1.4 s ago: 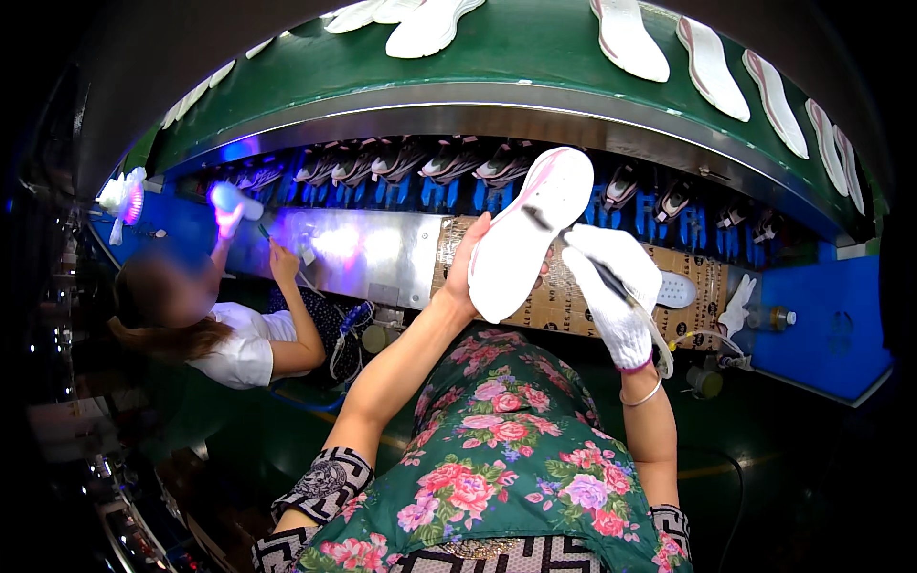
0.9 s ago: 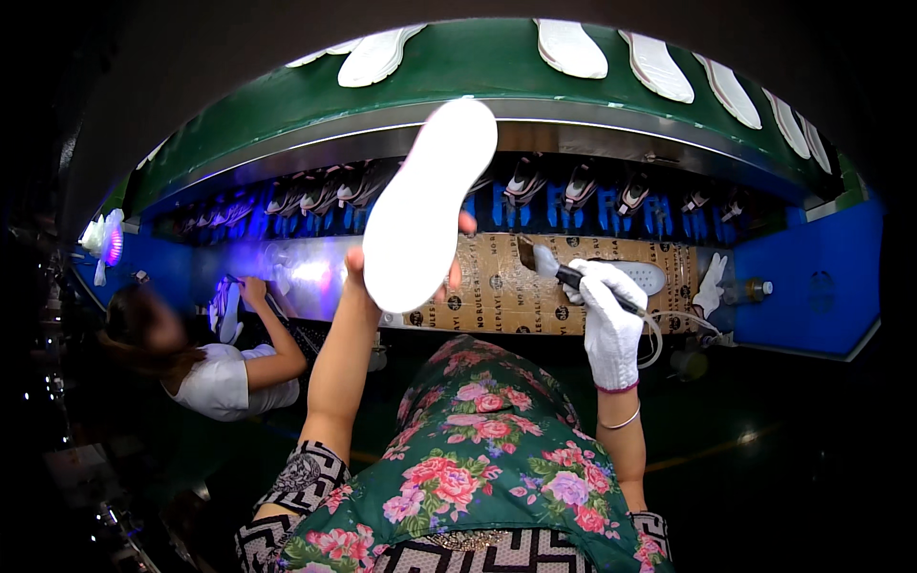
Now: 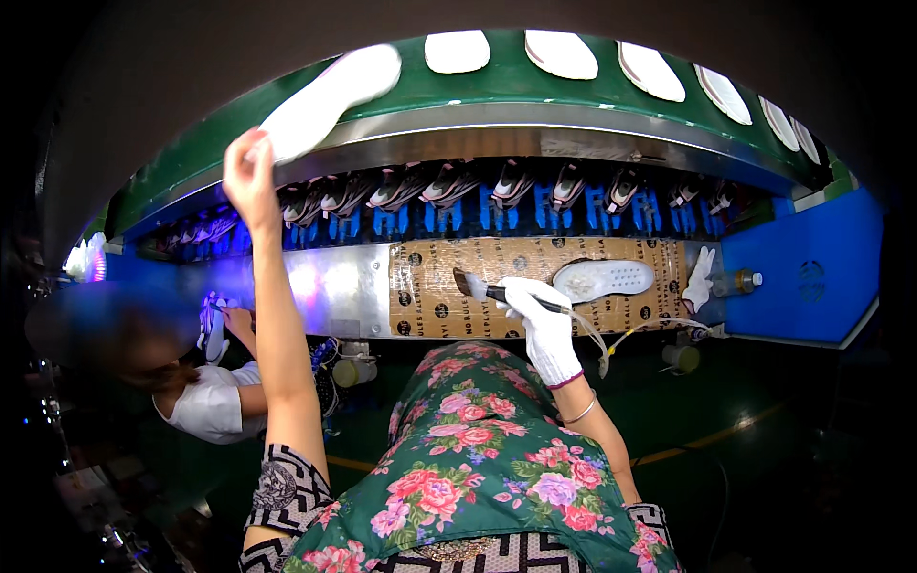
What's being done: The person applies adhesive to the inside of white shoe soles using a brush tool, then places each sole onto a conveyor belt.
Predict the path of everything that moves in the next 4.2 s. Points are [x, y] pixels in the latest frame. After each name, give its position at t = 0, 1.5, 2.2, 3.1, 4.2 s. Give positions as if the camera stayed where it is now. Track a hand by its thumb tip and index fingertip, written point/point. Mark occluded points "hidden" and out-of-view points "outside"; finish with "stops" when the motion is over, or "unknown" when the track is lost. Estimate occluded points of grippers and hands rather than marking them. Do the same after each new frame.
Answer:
white shoe sole with pink trim: [457, 50] [458, 297] [417, 280] [381, 252] [471, 283]
black-handled glue brush with hose: [504, 295] [462, 295] [433, 327] [442, 324] [469, 355]
left hand: [268, 142]/[262, 134] [395, 282]/[462, 256] [349, 272]/[427, 245] [324, 248]/[409, 234] [451, 236]/[478, 251]
right hand: [514, 293]/[510, 281] [452, 303]/[443, 277] [434, 333]/[421, 317] [437, 344]/[419, 328] [447, 359]/[439, 347]

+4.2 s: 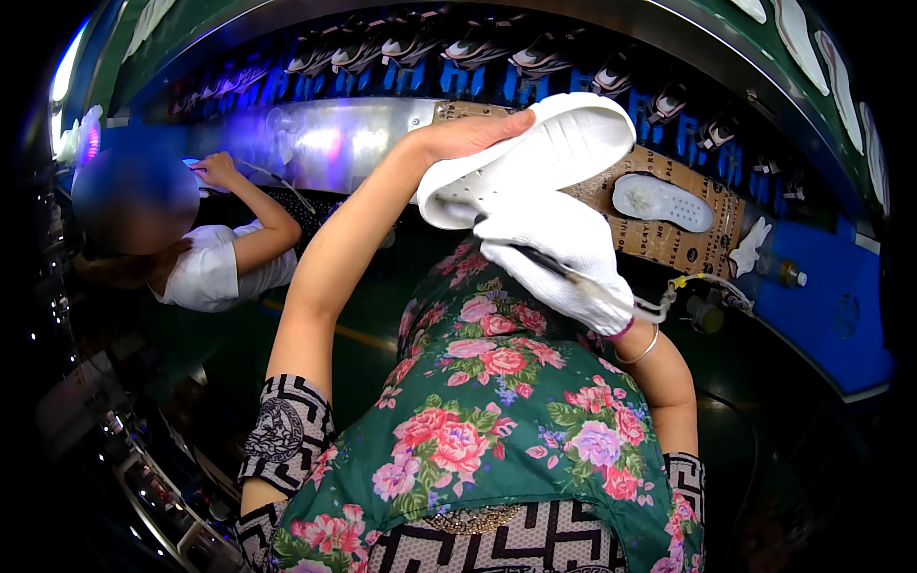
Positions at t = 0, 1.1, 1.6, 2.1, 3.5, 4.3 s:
white shoe sole with pink trim: [526, 160] [524, 134] [550, 168] [517, 147] [496, 102] [510, 87]
black-handled glue brush with hose: [527, 254] [576, 193] [582, 200] [579, 194] [557, 176] [520, 256]
left hand: [528, 103]/[551, 128] [508, 66]/[553, 108] [501, 148]/[529, 147] [456, 142]/[545, 126] [440, 100]/[540, 90] [418, 78]/[541, 74]
right hand: [499, 252]/[493, 235] [566, 197]/[567, 173] [560, 193]/[563, 173] [560, 198]/[570, 169] [551, 192]/[552, 161] [500, 257]/[492, 236]

